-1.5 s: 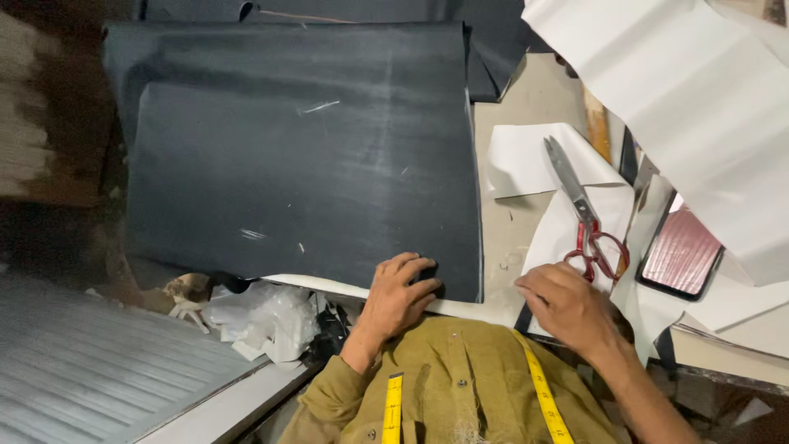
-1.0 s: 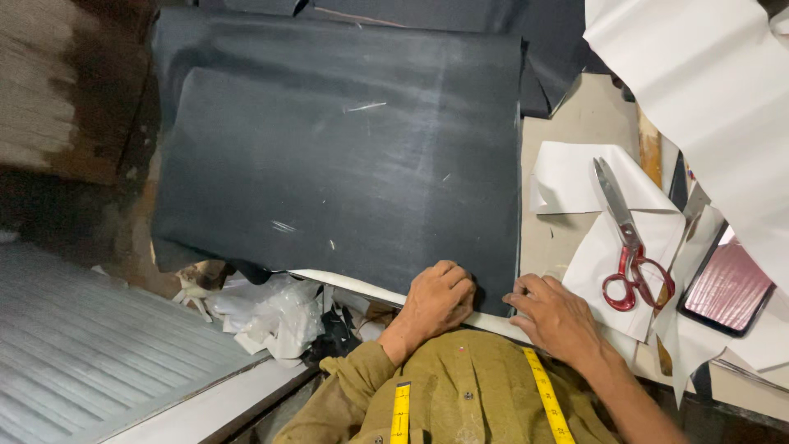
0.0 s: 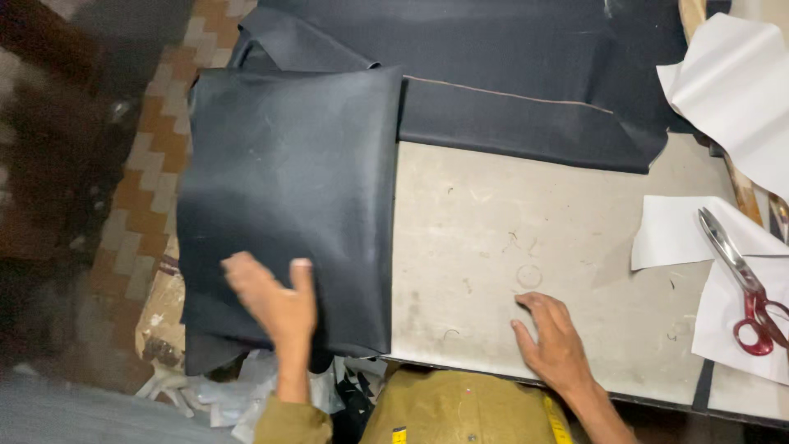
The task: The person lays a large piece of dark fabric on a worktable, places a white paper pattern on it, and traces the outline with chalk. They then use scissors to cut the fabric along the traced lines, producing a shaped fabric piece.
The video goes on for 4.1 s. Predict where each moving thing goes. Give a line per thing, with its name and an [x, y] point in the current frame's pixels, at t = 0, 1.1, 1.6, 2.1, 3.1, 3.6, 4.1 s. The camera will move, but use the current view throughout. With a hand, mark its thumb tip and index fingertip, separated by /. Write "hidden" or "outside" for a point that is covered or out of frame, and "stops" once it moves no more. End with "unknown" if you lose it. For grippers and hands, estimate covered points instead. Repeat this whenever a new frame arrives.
folded dark fabric piece: [291, 210] [104, 235] [184, 237] [167, 245] stops
large dark fabric with notched edge: [493, 76] [493, 76] [469, 78] [442, 82] [448, 97] [425, 144] [421, 191]
left hand: [303, 257]/[236, 250] [38, 284]/[24, 268] [149, 247]/[154, 266] [276, 75]/[293, 60] [202, 166]/[190, 150] [242, 295]/[260, 263] [218, 339]/[253, 303]
right hand: [517, 322]/[522, 298] [519, 288]/[523, 273] [609, 150]/[623, 128] [593, 171]/[613, 150] [623, 227]/[621, 209] [619, 255]/[610, 242] [607, 325]/[592, 306]

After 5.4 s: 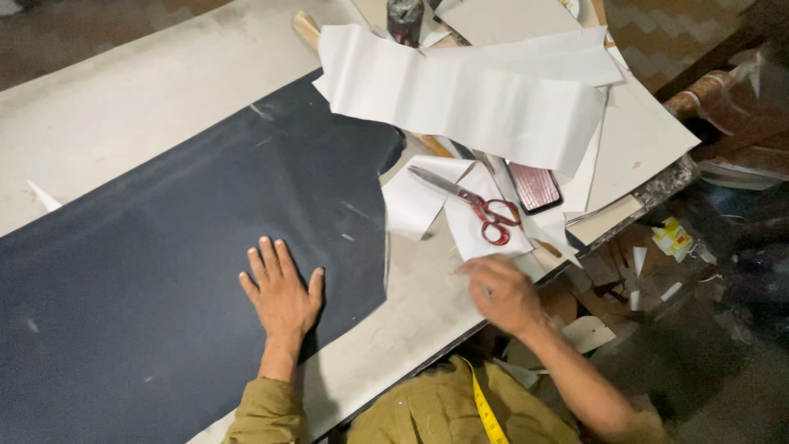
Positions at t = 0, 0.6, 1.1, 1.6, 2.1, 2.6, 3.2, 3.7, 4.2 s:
long white paper pattern: [462, 101] [462, 101] [462, 101] [438, 115] [363, 204] [370, 309] [236, 318] [218, 304] [251, 342]
left hand: [322, 267]/[277, 238] [357, 249]/[318, 224] [359, 253]/[328, 229] [401, 240]/[391, 239] [394, 300]/[372, 286] outside/[308, 408] [37, 416]/[12, 415] outside outside
right hand: [478, 279]/[466, 270] [565, 170]/[543, 153] [562, 150]/[573, 130] [526, 154]/[520, 148] [467, 254]/[456, 246] [412, 195]/[405, 186] [373, 258]/[376, 252] [357, 227]/[353, 224] [357, 224]/[347, 224]

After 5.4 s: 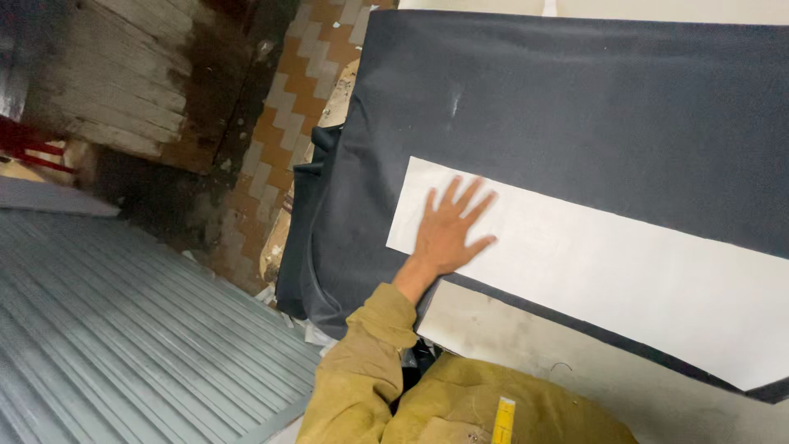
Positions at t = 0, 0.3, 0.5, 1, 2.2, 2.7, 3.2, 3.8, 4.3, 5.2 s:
long white paper pattern: [598, 271] [598, 269] [599, 267] [601, 265] [584, 259] [581, 258] [579, 254] [594, 263] [596, 265] [601, 264]
left hand: [488, 230]/[486, 183] [403, 166]/[387, 128] [436, 177]/[418, 137] [468, 214]/[452, 177] [467, 233]/[449, 192] [473, 234]/[453, 193] [456, 235]/[438, 192] [464, 237]/[447, 194] [467, 238]/[449, 195] [472, 241]/[449, 197]

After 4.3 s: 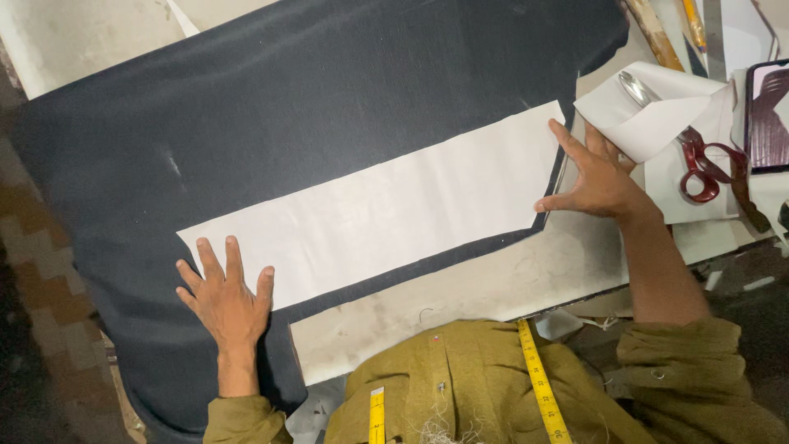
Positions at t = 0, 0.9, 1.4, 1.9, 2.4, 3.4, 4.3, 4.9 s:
long white paper pattern: [380, 216] [384, 213] [380, 209] [393, 206] [385, 207] [362, 214] stops
smartphone with pink screen: [769, 118] [769, 118] [769, 118] [769, 118] [769, 118] [769, 118] [763, 113] [733, 39]
left hand: [274, 268]/[233, 242] [279, 267]/[234, 243] [271, 271]/[221, 240] [262, 265]/[229, 239] [278, 258]/[218, 230] [321, 235]/[228, 214] [308, 244]/[224, 220] [311, 240]/[231, 209]
right hand: [534, 215]/[551, 126] [539, 203]/[555, 119] [527, 203]/[546, 111] [523, 200]/[543, 106] [505, 200]/[523, 108] [720, 118]/[731, 96] [718, 167]/[721, 140] [743, 125]/outside

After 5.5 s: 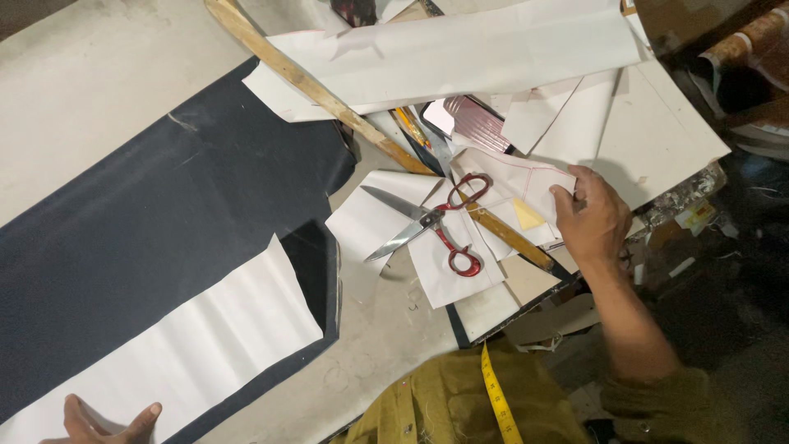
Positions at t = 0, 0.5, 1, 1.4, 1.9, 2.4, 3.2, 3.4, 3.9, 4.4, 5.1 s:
long white paper pattern: [166, 364] [166, 364] [166, 364] [166, 364] [166, 364] [166, 364] [166, 364] [166, 364] [166, 364] [166, 364] [188, 355]
red-handled scissors: [434, 218] [434, 218] [434, 218] [434, 218] [429, 205] [365, 237] [254, 292] [258, 291] [270, 289] stops
yellow tailor's chalk: [528, 215] [528, 209] [529, 201] [538, 199] [450, 209] [394, 233] [298, 275] [273, 286] [361, 288] [374, 271] [337, 184]
left hand: [158, 379]/[57, 380] [161, 402]/[50, 393] [164, 395]/[67, 384] [156, 394]/[65, 387] [160, 396]/[60, 388] [160, 394]/[66, 385] [162, 390]/[70, 380] [159, 394]/[64, 386] [167, 394]/[77, 384] [142, 397]/[82, 388] [48, 404]/[28, 419]

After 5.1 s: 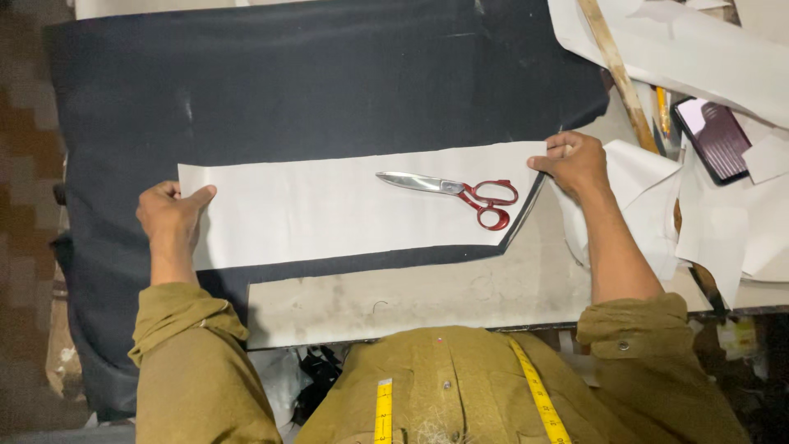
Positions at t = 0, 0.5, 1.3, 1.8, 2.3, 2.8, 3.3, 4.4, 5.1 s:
yellow tailor's chalk: [561, 132] [561, 138] [535, 184] [517, 215] [494, 256] [495, 257] [504, 258] [459, 258] [431, 255]
left hand: [213, 186]/[191, 189] [206, 191]/[199, 197] [308, 206]/[294, 185] [264, 230]/[228, 200] [247, 231]/[209, 210] stops
right hand: [524, 160]/[541, 144] [527, 163]/[545, 153] [481, 205]/[486, 186] [490, 223]/[499, 188] [507, 260]/[506, 251] [506, 260]/[507, 249] [515, 260]/[513, 252] [472, 259]/[470, 251] [447, 258]/[444, 248]

